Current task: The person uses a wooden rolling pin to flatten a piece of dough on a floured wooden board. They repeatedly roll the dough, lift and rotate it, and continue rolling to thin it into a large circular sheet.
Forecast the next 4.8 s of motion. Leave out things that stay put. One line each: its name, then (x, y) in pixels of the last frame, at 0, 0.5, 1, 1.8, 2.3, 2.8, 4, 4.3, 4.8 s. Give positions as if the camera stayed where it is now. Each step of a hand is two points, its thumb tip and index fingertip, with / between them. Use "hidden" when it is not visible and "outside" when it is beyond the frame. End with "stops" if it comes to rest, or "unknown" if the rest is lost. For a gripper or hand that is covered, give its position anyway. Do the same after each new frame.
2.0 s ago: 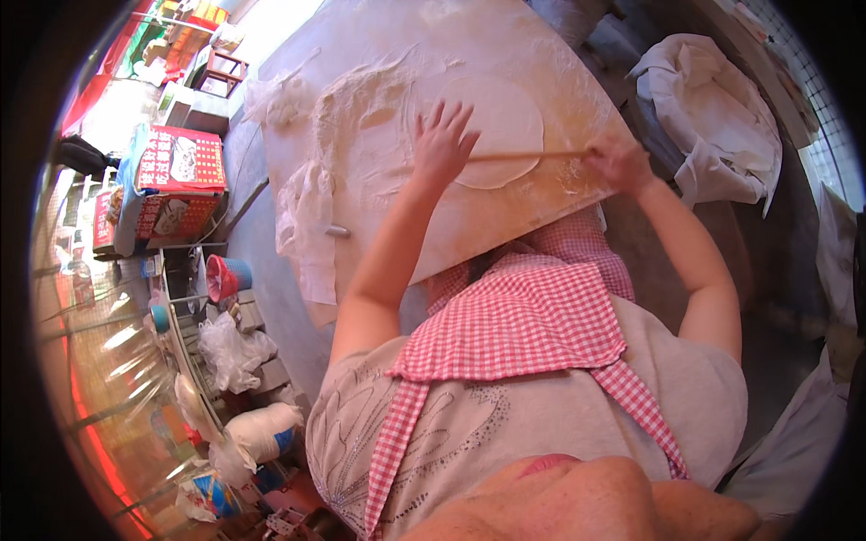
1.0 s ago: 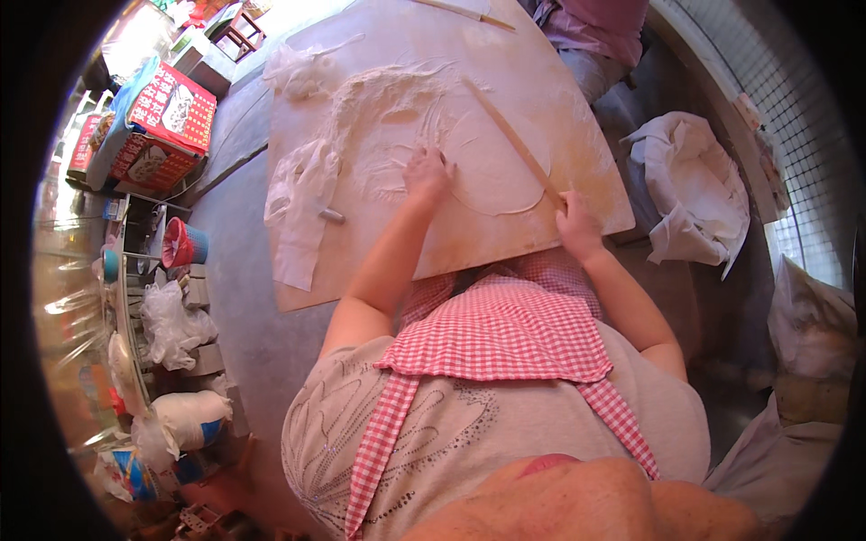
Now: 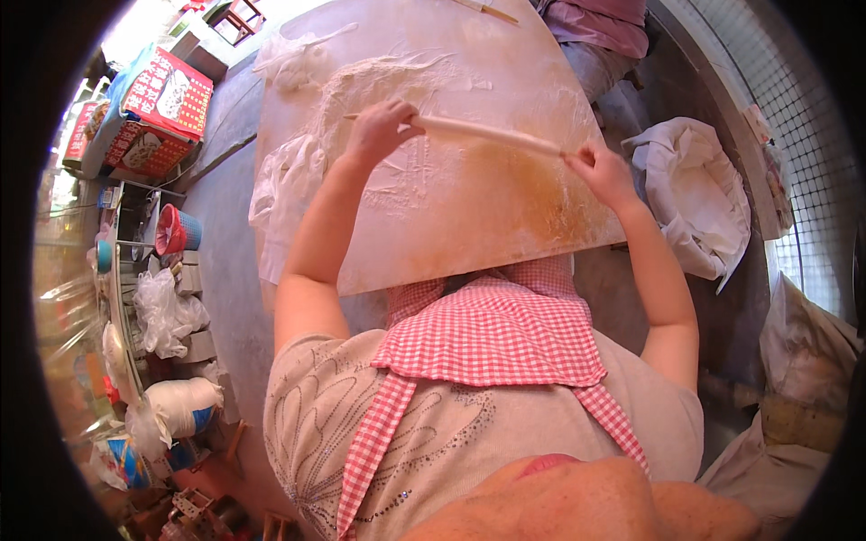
wooden rolling pin: (474, 131) (489, 185) (492, 239) (487, 161) (489, 131) (487, 160) (477, 196) (502, 162) (497, 205)
round sheet of dough: (484, 135) (492, 180) (494, 198) (486, 160) (490, 132) (489, 151) (491, 175) (499, 173) (496, 212)
left hand: (424, 130)/(411, 117) (470, 201)/(461, 165) (501, 269)/(499, 230) (464, 173)/(464, 148) (433, 100)/(428, 87) (423, 161)/(421, 141) (429, 187)/(414, 160) (482, 165)/(477, 167) (434, 176)/(441, 156)
right hand: (569, 161)/(580, 162) (521, 197)/(534, 163) (500, 275)/(505, 234) (512, 170)/(515, 155) (532, 83)/(558, 73) (544, 189)/(562, 141) (549, 254)/(552, 242) (535, 233)/(538, 219) (558, 265)/(558, 270)

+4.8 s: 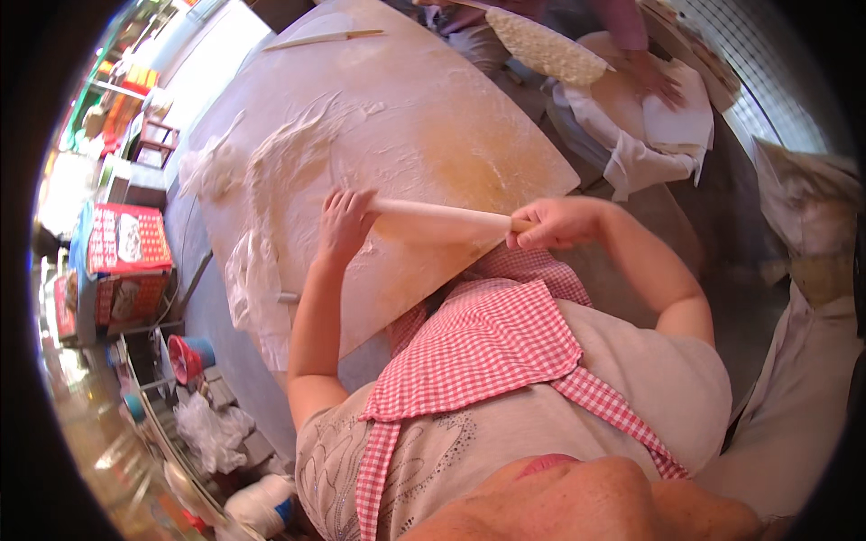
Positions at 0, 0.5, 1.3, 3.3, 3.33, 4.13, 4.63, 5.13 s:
wooden rolling pin: (437, 214) (404, 170) (435, 229) (432, 232) (434, 239) (429, 155) (418, 163) (415, 214)
round sheet of dough: (440, 220) (406, 166) (421, 194) (412, 179) (412, 179) (416, 181) (426, 168) (426, 231)
left hand: (374, 212)/(371, 192) (366, 213)/(352, 205) (450, 242)/(427, 210) (362, 258)/(361, 239) (364, 260)/(365, 241) (370, 208)/(353, 208) (413, 246)/(394, 214) (364, 215)/(354, 195)
right hand: (515, 245)/(521, 248) (473, 136)/(486, 124) (449, 252)/(438, 211) (504, 210)/(498, 178) (507, 215)/(502, 188) (503, 194)/(504, 183) (467, 216)/(469, 229) (512, 229)/(519, 239)

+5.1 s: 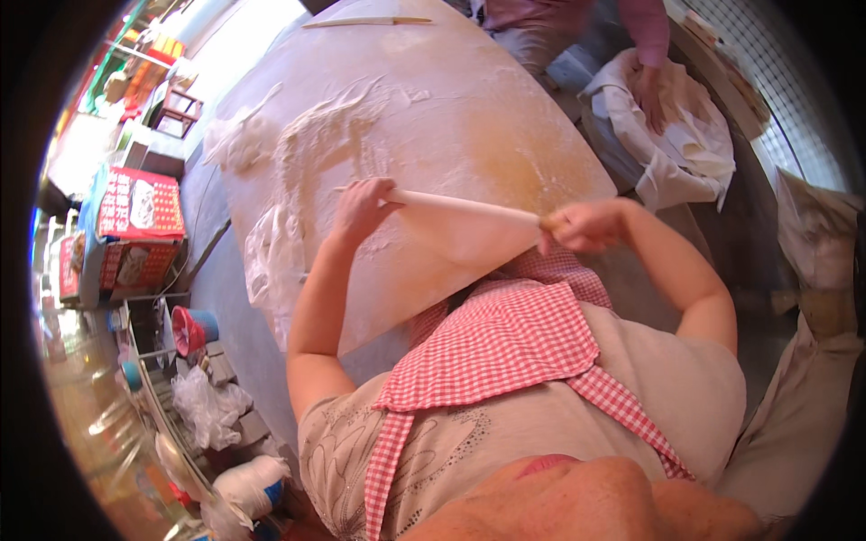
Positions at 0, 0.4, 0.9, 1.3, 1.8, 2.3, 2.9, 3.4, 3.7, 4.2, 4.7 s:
wooden rolling pin: (453, 206) (435, 146) (469, 209) (477, 221) (448, 165) (482, 211) (440, 132) (495, 244) (484, 209) (476, 218) (505, 207)
round sheet of dough: (464, 223) (438, 134) (460, 188) (463, 191) (443, 165) (474, 204) (436, 134) (461, 186) stops
left hand: (397, 201)/(390, 179) (384, 178)/(369, 168) (459, 249)/(436, 213) (477, 235)/(459, 201) (423, 180)/(411, 153) (442, 229)/(436, 199) (378, 153)/(367, 138) (413, 257)/(414, 240) (433, 183)/(414, 157) (429, 234)/(407, 204) (452, 249)/(429, 212)
right hand: (550, 232)/(553, 243) (516, 123)/(534, 112) (498, 232)/(493, 190) (485, 236)/(477, 199) (462, 169)/(459, 136) (507, 191)/(500, 169) (486, 137)/(488, 90) (554, 227)/(551, 210) (557, 214)/(557, 204) (554, 201)/(555, 192) (571, 193)/(574, 183)

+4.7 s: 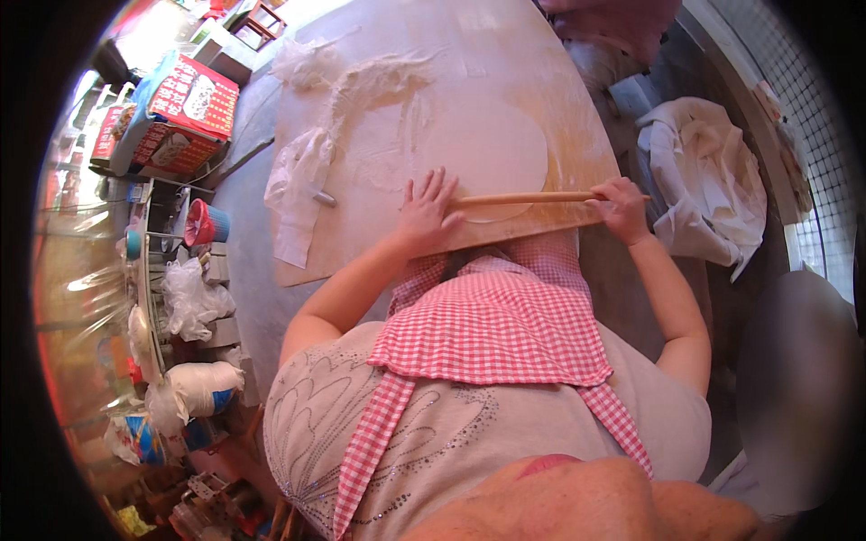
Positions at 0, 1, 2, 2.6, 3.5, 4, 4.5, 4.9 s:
wooden rolling pin: (524, 197) (502, 150) (481, 120) (498, 166) (497, 158) (515, 200) (500, 96) (506, 144)
round sheet of dough: (486, 158) (488, 159) (488, 122) (489, 147) (491, 145) (510, 190) (497, 95) (497, 130)
left hand: (463, 220)/(454, 180) (448, 160)/(436, 158) (433, 123)/(422, 112) (465, 193)/(453, 157) (476, 166)/(465, 139) (484, 212)/(487, 189) (439, 91)/(436, 85) (428, 145)/(426, 131)
right hand: (590, 207)/(596, 198) (545, 211)/(546, 191) (581, 146)/(593, 145) (530, 191)/(539, 155) (517, 163)/(524, 130) (551, 201)/(551, 182) (538, 97)/(561, 71) (558, 170)/(571, 124)

